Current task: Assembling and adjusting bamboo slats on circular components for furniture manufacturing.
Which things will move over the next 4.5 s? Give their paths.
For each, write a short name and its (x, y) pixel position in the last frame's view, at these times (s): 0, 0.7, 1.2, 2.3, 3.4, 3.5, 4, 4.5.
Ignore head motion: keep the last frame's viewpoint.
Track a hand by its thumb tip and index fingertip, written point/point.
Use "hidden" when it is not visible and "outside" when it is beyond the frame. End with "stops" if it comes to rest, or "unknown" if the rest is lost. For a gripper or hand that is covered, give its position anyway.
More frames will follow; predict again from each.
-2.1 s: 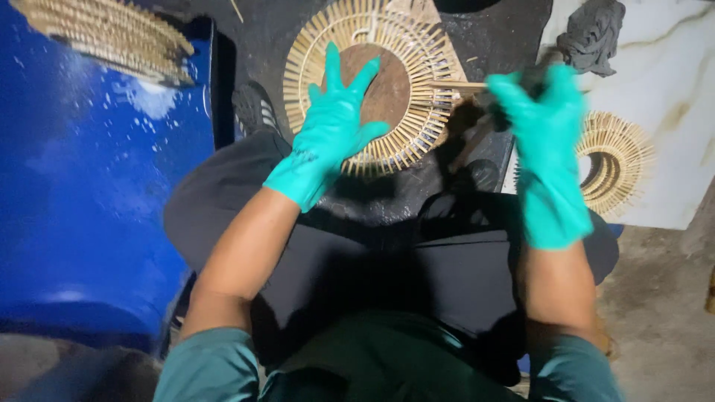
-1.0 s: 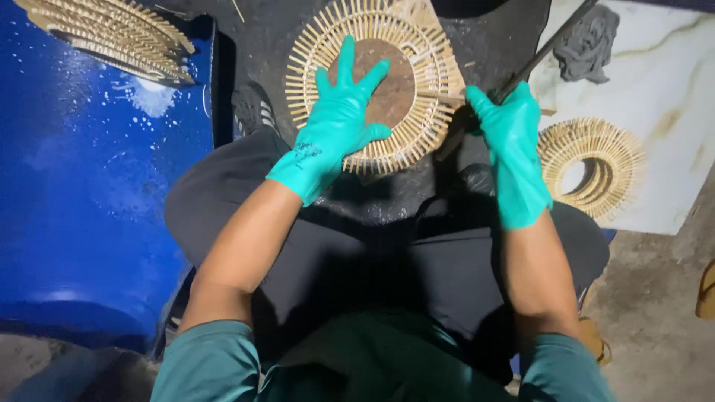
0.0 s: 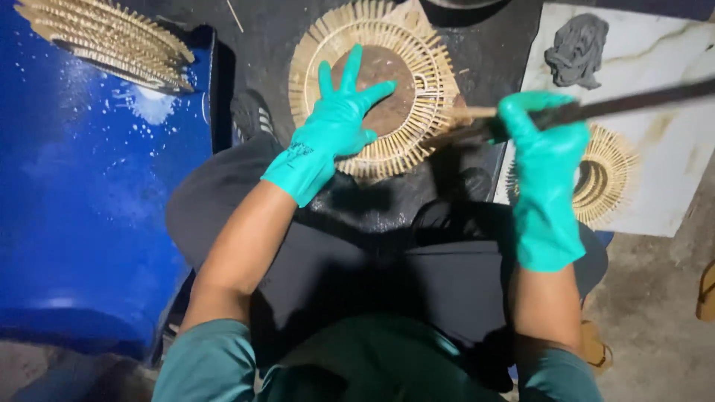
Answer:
long dark metal file: (575, 114) (523, 91) (573, 109) (514, 98) (442, 234) (446, 237) (463, 138) (471, 139)
short bamboo stick: (475, 113) (451, 105) (465, 116) (452, 110) (446, 212) (449, 217) (478, 100) hidden
left hand: (374, 143)/(389, 86) (379, 143)/(388, 78) (382, 140)/(388, 80) (380, 147)/(391, 83) (385, 144)/(382, 82) (384, 145)/(382, 83) (322, 110)/(292, 82) (303, 81)/(301, 85)
right hand: (500, 109)/(511, 104) (473, 105)/(492, 99) (493, 112)/(502, 111) (473, 106)/(495, 97) (444, 190)/(405, 198) (446, 191)/(407, 202) (479, 125)/(477, 113) (477, 113)/(465, 118)

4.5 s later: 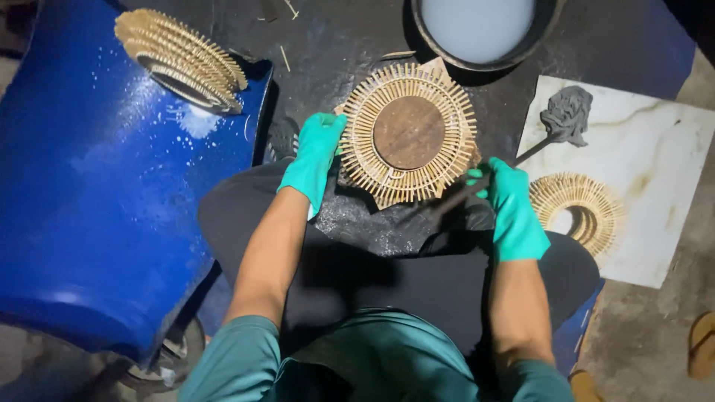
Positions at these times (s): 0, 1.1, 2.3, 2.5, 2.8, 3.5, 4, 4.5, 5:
bamboo slat ring on round wooden disc: (408, 132) (561, 175) (397, 109) (399, 102) (401, 110) (399, 102) (395, 106) (392, 110) (390, 104)
long dark metal file: (486, 181) (464, 244) (473, 226) (470, 212) (466, 217) (464, 204) (461, 204) (459, 203) (455, 204)
left hand: (344, 117)/(341, 121) (552, 182)/(576, 146) (401, 144)/(417, 83) (400, 139)/(424, 83) (404, 131)/(429, 87) (412, 141)/(425, 83) (406, 144)/(422, 88) (404, 142)/(427, 93) (409, 144)/(423, 87)
right hand: (492, 158)/(481, 163) (565, 161)/(548, 154) (484, 200)/(481, 181) (483, 190)/(480, 173) (474, 185)/(473, 170) (465, 186)/(467, 171) (466, 183)/(470, 169) (459, 183)/(462, 170) (456, 184)/(464, 170)

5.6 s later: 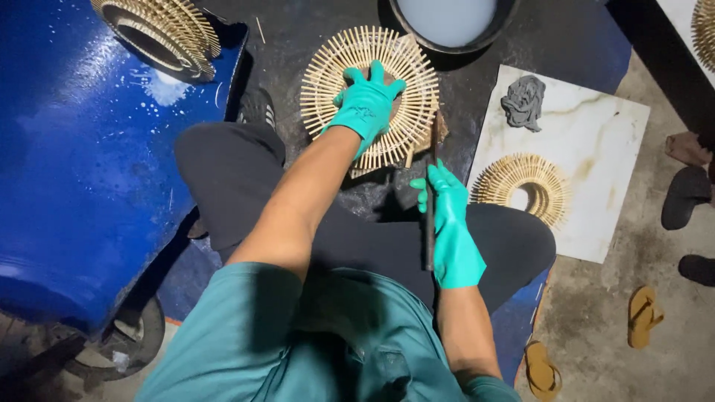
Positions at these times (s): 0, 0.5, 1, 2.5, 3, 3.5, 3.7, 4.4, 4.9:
left hand: (382, 135)/(404, 86) (388, 135)/(402, 80) (389, 135)/(407, 80) (381, 138)/(400, 78) (387, 139)/(408, 85) (388, 138)/(402, 75) (384, 138)/(405, 80) (391, 136)/(398, 67) (386, 135)/(407, 76)

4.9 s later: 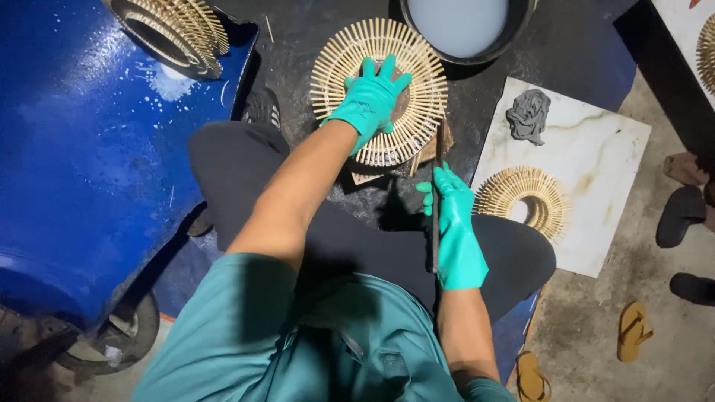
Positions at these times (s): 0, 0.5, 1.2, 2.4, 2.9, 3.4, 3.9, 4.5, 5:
long dark metal file: (437, 194) (432, 198) (437, 194) (437, 198) (439, 197) (437, 210) (429, 210) (430, 206) (435, 204)
left hand: (387, 137)/(409, 78) (393, 132)/(406, 74) (393, 135)/(409, 78) (395, 127)/(392, 73) (393, 128)/(398, 74) (399, 125)/(396, 75) (395, 127)/(396, 78) (399, 131)/(398, 85) (394, 131)/(403, 89)
right hand: (437, 172)/(444, 162) (439, 172)/(443, 163) (439, 174)/(443, 164) (444, 172)/(444, 165) (443, 173)/(447, 163) (440, 188)/(446, 176) (438, 187)/(443, 177) (437, 182)/(442, 173) (440, 178)/(444, 169)

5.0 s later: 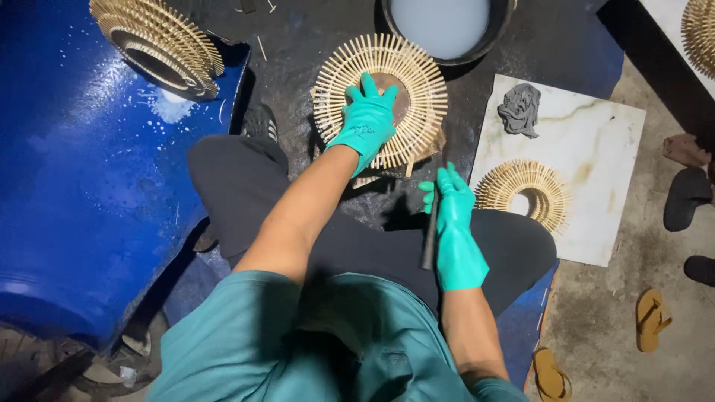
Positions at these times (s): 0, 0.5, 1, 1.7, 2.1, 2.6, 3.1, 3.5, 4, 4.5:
bamboo slat ring on round wooden disc: (380, 100) (378, 106) (382, 102) (382, 104) (382, 104) (383, 105) (380, 104) (375, 104) (385, 97) (400, 99)
long dark metal file: (435, 199) (438, 201) (439, 196) (444, 198) (446, 195) (451, 199) (446, 195) (447, 189) (442, 189) (489, 164)
left hand: (389, 130)/(394, 89) (384, 134)/(396, 98) (385, 136)/(387, 87) (387, 135)/(378, 88) (378, 137)/(380, 89) (370, 136)/(383, 92) (370, 133)/(384, 90) (359, 128)/(363, 81) (380, 124)/(366, 81) (357, 109)/(342, 92)
right hand: (437, 173)/(441, 164) (441, 173)/(447, 164) (442, 172)/(447, 162) (442, 171)/(445, 160) (445, 169)/(449, 157) (447, 170)/(450, 158) (451, 165)/(448, 156) (451, 165)/(451, 153) (444, 161)/(446, 150) (497, 145)/(494, 134)

